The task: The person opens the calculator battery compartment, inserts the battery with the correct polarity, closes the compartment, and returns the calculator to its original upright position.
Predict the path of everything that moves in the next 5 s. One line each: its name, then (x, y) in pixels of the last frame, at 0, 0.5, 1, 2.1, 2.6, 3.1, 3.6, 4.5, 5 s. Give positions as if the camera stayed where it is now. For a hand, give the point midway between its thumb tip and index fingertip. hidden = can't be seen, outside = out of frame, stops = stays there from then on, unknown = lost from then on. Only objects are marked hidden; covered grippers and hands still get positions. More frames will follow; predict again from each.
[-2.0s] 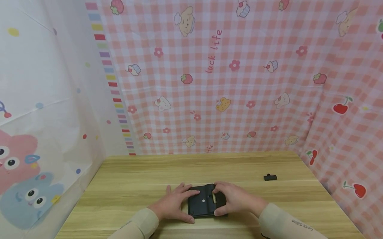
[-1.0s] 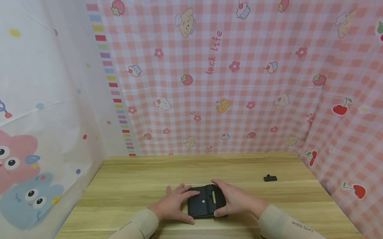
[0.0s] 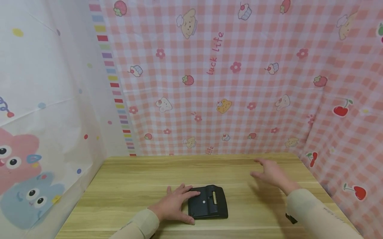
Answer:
small black battery cover: (271, 179) (271, 179) (269, 176) (268, 177) (267, 177) (268, 177) (267, 176) (264, 176) (264, 175)
right hand: (247, 165) (261, 167) (261, 171) (262, 174) (261, 175) (261, 175) (262, 176) (258, 174) (257, 174)

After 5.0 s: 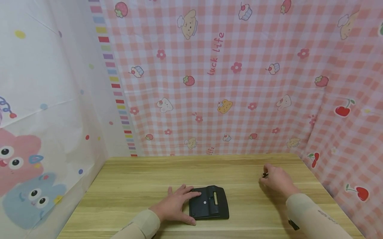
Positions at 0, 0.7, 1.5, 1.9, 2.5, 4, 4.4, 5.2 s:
small black battery cover: (265, 175) (257, 177) (249, 181) (244, 182) (240, 184) (230, 190) (228, 190) (223, 194)
right hand: (259, 175) (253, 176) (246, 180) (243, 182) (239, 183) (229, 189) (228, 190) (221, 193)

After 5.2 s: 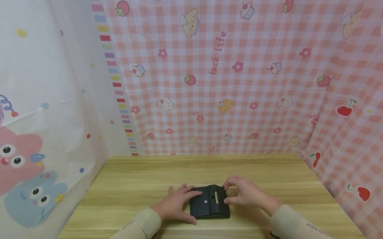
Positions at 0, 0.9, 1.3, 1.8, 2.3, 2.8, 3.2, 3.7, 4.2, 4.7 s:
small black battery cover: (224, 193) (222, 196) (222, 196) (221, 196) (219, 196) (217, 197) stops
right hand: (222, 193) (220, 195) (220, 195) (219, 195) (217, 195) (215, 196) stops

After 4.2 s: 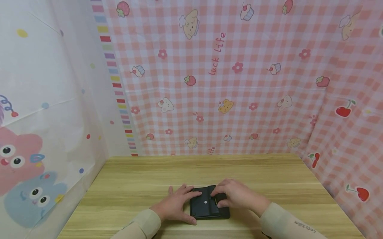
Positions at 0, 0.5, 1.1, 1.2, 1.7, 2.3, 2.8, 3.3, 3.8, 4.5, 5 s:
right hand: (213, 197) (213, 198) (213, 199) (213, 199) (214, 195) (221, 187) (215, 189) stops

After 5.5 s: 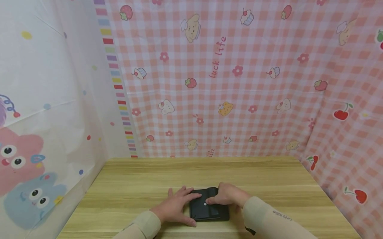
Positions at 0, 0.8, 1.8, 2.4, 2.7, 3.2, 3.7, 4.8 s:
right hand: (212, 192) (211, 191) (212, 191) (213, 189) (216, 184) (220, 188) (218, 197) (216, 199)

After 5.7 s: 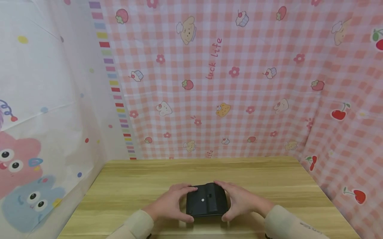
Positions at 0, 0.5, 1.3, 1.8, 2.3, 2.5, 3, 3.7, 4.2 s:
black calculator: (206, 200) (206, 195) (207, 192) (207, 192) (207, 190) (207, 191) (206, 190) (206, 186) (205, 186)
small black battery cover: (212, 195) (212, 190) (214, 186) (214, 187) (214, 185) (214, 186) (214, 185) hidden hidden
left hand: (195, 199) (193, 195) (192, 195) (192, 193) (192, 191) (193, 191) (192, 189) (190, 188) (189, 188)
right hand: (216, 195) (216, 191) (217, 188) (217, 189) (218, 188) (217, 188) (217, 186) (219, 183) (220, 181)

